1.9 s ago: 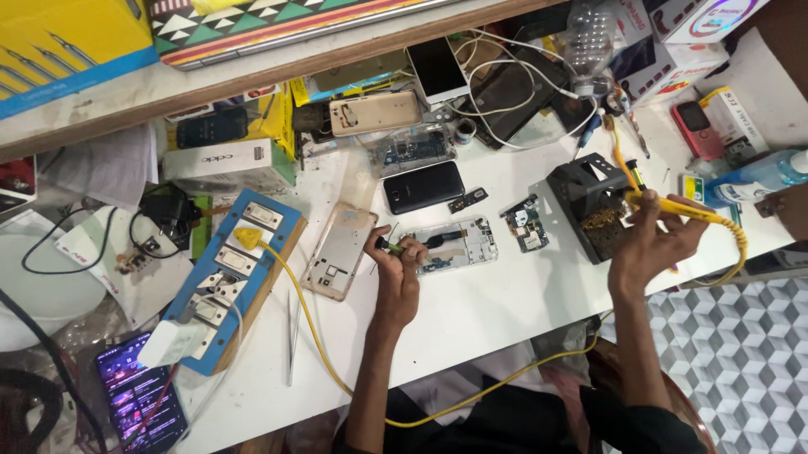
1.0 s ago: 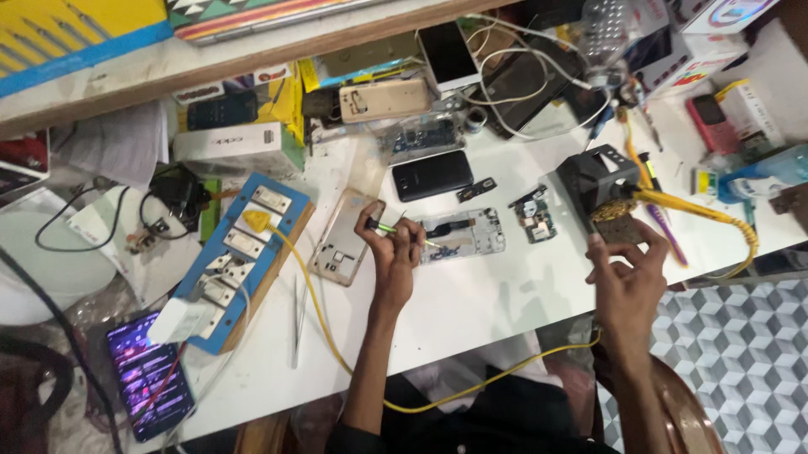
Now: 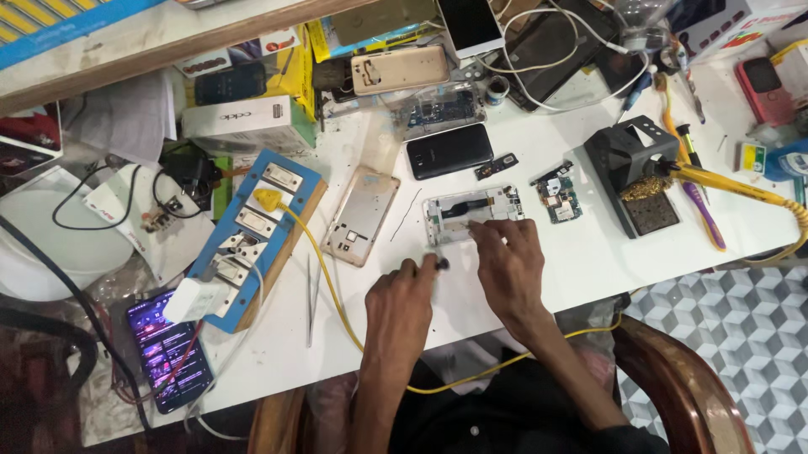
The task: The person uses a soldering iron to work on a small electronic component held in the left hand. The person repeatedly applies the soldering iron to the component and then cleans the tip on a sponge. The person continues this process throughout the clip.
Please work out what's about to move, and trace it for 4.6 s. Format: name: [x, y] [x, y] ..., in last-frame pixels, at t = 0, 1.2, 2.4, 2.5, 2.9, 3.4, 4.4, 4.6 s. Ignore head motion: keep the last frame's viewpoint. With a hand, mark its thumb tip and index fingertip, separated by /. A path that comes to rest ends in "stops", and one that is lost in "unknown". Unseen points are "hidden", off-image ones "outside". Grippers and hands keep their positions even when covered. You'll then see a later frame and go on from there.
green and black screwdriver: [437, 265] [423, 353] [423, 353] [423, 353] [423, 345] [443, 267] [447, 217] [433, 215]
phone motherboard: [559, 197] [559, 197] [559, 197] [559, 197] [565, 193] [518, 241] [477, 254] [478, 252]
small blue circuit board: [433, 223] [420, 242] [406, 234] stops
left hand: [418, 286]/[424, 262] [432, 255]/[410, 232] [375, 351]/[402, 291] [369, 367]/[401, 308] [385, 342]/[404, 311] [420, 294]/[416, 272] [439, 219]/[449, 205] [425, 214]/[436, 202]
right hand: [485, 239]/[473, 222] [461, 252]/[448, 245] [538, 211]/[554, 191] [554, 209]/[583, 190] [563, 206]/[592, 185] [529, 244]/[526, 246] [483, 271]/[492, 242] [493, 268]/[513, 236]

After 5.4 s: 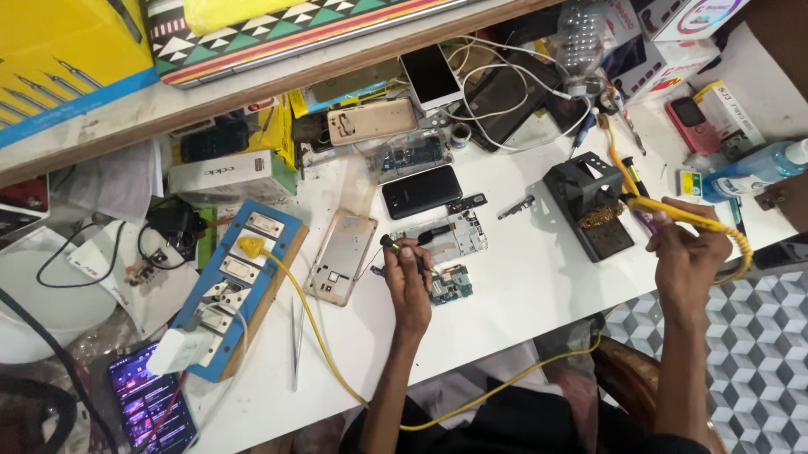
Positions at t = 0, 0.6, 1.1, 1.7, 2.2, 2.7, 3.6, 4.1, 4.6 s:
yellow soldering iron: [669, 211] [667, 224] [681, 231] [678, 220] [733, 261] [675, 285] [618, 295] [582, 287] [569, 292]
green and black screwdriver: [400, 251] [405, 251] [408, 251] [411, 250] [414, 251] [405, 251] [393, 268] stops
left hand: [405, 249]/[416, 245] [414, 251]/[418, 240] [415, 253]/[421, 242] [419, 254]/[425, 245] [421, 254]/[427, 244] [410, 248]/[414, 235] [398, 264]/[385, 244] [398, 267]/[379, 244] [409, 266]/[389, 242]
right hand: [657, 209]/[664, 206] [641, 214]/[659, 210] [671, 217]/[680, 218] [662, 209]/[666, 210] [743, 258]/[732, 251] [677, 267]/[664, 268] [622, 281]/[605, 286] [584, 273]/[572, 281] [570, 276]/[562, 282]

